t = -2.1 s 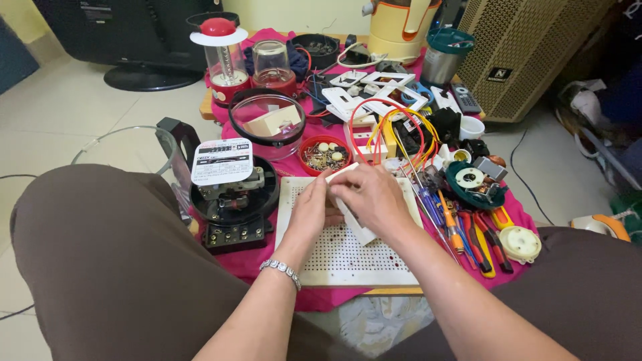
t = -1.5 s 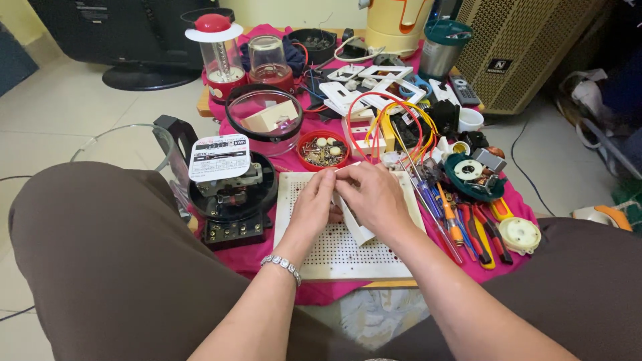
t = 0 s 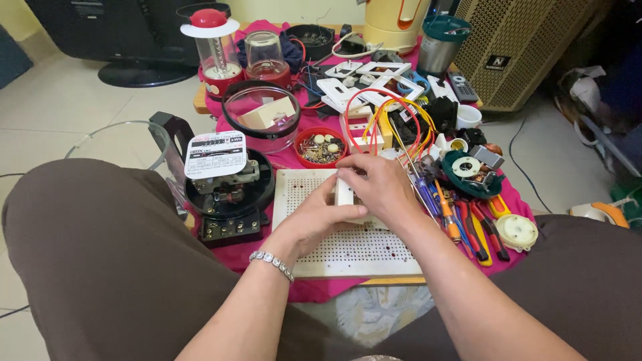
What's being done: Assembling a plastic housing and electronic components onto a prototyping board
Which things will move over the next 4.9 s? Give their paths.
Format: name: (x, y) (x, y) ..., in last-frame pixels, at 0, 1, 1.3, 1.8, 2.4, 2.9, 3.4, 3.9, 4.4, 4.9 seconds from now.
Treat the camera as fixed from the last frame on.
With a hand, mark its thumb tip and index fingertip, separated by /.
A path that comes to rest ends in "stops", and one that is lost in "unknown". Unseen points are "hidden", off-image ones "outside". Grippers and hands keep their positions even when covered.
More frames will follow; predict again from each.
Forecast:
cream plastic housing box: (348, 197) (359, 184) (360, 176) (355, 177) (356, 180) (330, 187) (330, 188) (355, 188) (362, 183) (363, 184)
left hand: (379, 212)/(347, 173) (368, 209)/(337, 160) (355, 200)/(343, 145) (350, 196)/(336, 169) (346, 201)/(336, 173) (343, 201)/(334, 175) (345, 202)/(334, 177) (351, 203)/(339, 178) stops
right hand: (345, 175)/(340, 169) (381, 159)/(380, 159) (382, 156)/(382, 155) (378, 165)/(379, 165) (379, 155)/(384, 157) (328, 169)/(332, 169) (329, 172)/(336, 171) (374, 158)/(383, 159) (392, 163)/(398, 158) (398, 169)/(403, 161)

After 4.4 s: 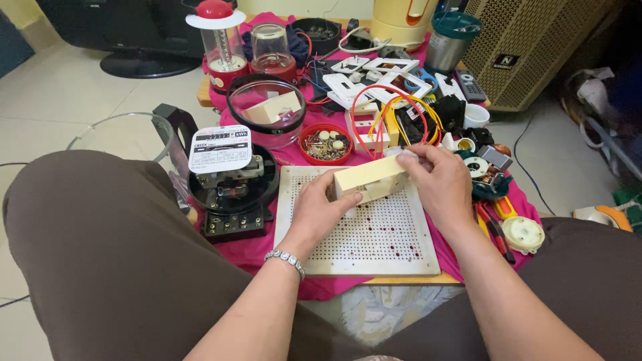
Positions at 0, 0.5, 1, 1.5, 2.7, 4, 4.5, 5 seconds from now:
cream plastic housing box: (369, 179) (370, 180) (373, 182) (373, 181) (395, 150) (355, 177) stops
small white wipe: (407, 154) (411, 158) (416, 164) (412, 158) (419, 142) hidden hidden hidden
left hand: (359, 200)/(346, 174) (357, 199)/(349, 172) (358, 200)/(349, 173) (357, 199)/(347, 174) (406, 164)/(385, 132) (369, 184)/(351, 153) stops
right hand: (400, 160)/(407, 155) (406, 166)/(411, 158) (411, 171)/(418, 167) (409, 164)/(417, 162) (427, 146)/(425, 137) (349, 167)/(354, 165) stops

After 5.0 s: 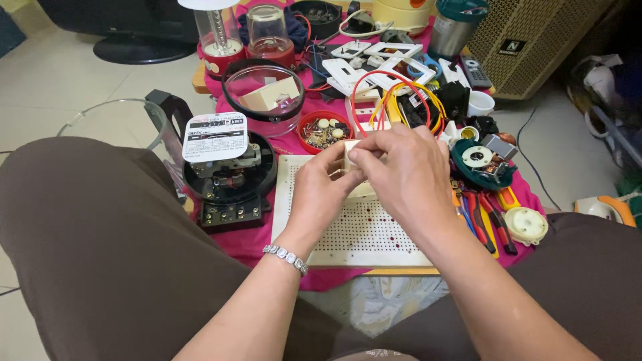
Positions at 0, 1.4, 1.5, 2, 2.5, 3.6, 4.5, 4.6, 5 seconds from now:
cream plastic housing box: (357, 168) (377, 166) (376, 165) (361, 167) (359, 168) (359, 168) (363, 168) (362, 167) (375, 165)
small white wipe: hidden (396, 141) (399, 141) (376, 143) (353, 144) hidden hidden hidden (396, 143)
right hand: (357, 152)/(359, 152) (398, 140)/(402, 137) (402, 152)/(405, 147) (355, 154)/(361, 154) (356, 154)/(358, 152) (358, 152)/(362, 151) (362, 151)/(366, 155) (357, 142)/(362, 143) (399, 150)/(403, 148)

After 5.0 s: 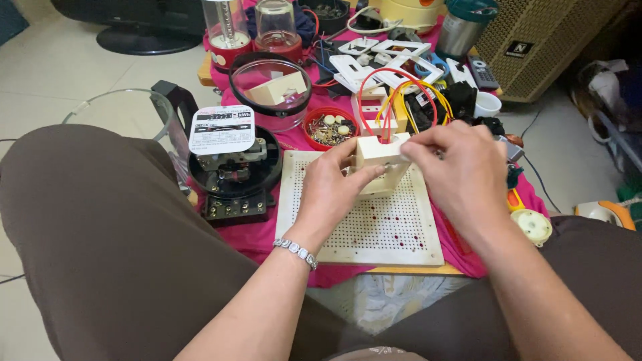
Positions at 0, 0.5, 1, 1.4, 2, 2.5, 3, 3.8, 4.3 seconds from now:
cream plastic housing box: (382, 163) (369, 174) (381, 162) (375, 167) (376, 166) (373, 166) (378, 166) (385, 164) (387, 160)
small white wipe: (404, 141) hidden hidden hidden hidden hidden (388, 159) (399, 131) (439, 147)
left hand: (385, 174)/(362, 141) (382, 170)/(363, 139) (385, 174)/(363, 139) (386, 174)/(364, 138) (387, 175)/(366, 140) (388, 171)/(365, 141) (386, 174)/(365, 142) (386, 175)/(363, 139) (384, 166)/(359, 124)
right hand: (408, 149)/(411, 147) (358, 142)/(364, 142) (389, 157)/(394, 157) (368, 135)/(373, 134) (373, 133)/(379, 134) (378, 149)/(382, 150) (392, 148)/(396, 151) (402, 131)/(407, 127) (443, 147)/(442, 142)

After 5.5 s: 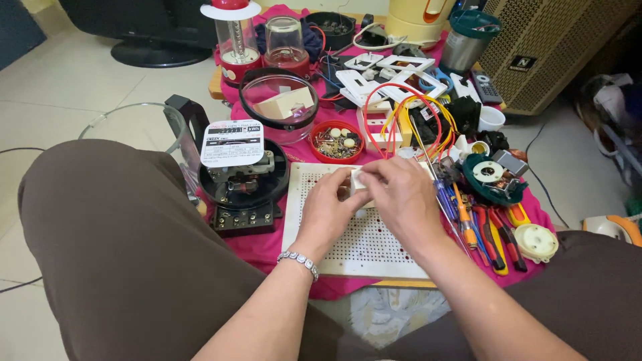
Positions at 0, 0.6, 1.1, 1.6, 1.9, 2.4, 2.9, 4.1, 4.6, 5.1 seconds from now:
cream plastic housing box: (360, 186) (358, 183) (358, 183) (390, 186) (385, 183) (377, 183) (374, 184) stops
small white wipe: hidden hidden hidden (422, 169) (412, 167) (389, 165) (387, 169) (390, 182) (388, 166) (383, 168)
left hand: (374, 195)/(359, 176) (368, 195)/(359, 177) (368, 196)/(359, 181) (377, 198)/(360, 179) (389, 199)/(365, 152) (382, 191)/(369, 169) stops
right hand: (361, 176)/(364, 172) (359, 183)/(361, 180) (357, 167)/(359, 165) (424, 173)/(428, 171) (415, 172)/(416, 167) (393, 166)/(394, 163) (388, 171)/(392, 172) (389, 186)/(393, 187) (390, 169)/(394, 168) (385, 170)/(389, 169)

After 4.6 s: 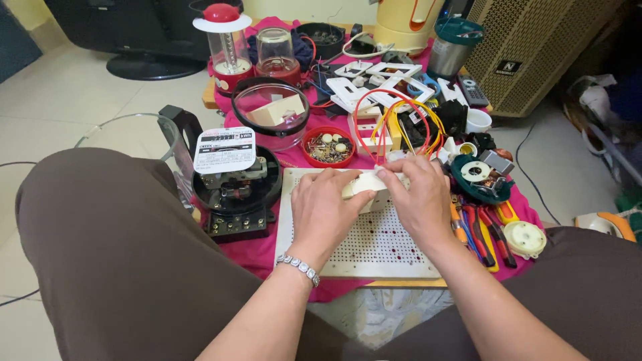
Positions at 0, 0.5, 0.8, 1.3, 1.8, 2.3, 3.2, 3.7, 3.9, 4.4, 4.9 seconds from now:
cream plastic housing box: (365, 188) (364, 188) (362, 189) (363, 187) (369, 189) (372, 189) (378, 170) (368, 170) (370, 171) (368, 205) (359, 211)
small white wipe: (379, 169) (374, 172) (369, 178) (371, 168) (376, 165) (388, 176) (403, 156) (390, 161) (385, 163) (373, 168) (378, 182)
left hand: (370, 195)/(358, 174) (370, 195)/(358, 175) (368, 195)/(359, 174) (369, 195)/(360, 173) (369, 192)/(358, 174) (370, 193)/(359, 174) (378, 177)/(364, 156) (375, 170)/(361, 148) (375, 171)/(357, 151) (361, 163)/(348, 172) (340, 160)/(338, 172)
right hand: (381, 172)/(385, 171) (376, 174)/(380, 173) (371, 181)/(375, 181) (374, 171)/(376, 169) (379, 167)/(382, 166) (390, 180)/(393, 177) (406, 164)/(406, 156) (388, 165)/(386, 149) (400, 167)/(395, 154) (376, 168)/(373, 162) (378, 186)/(377, 181)

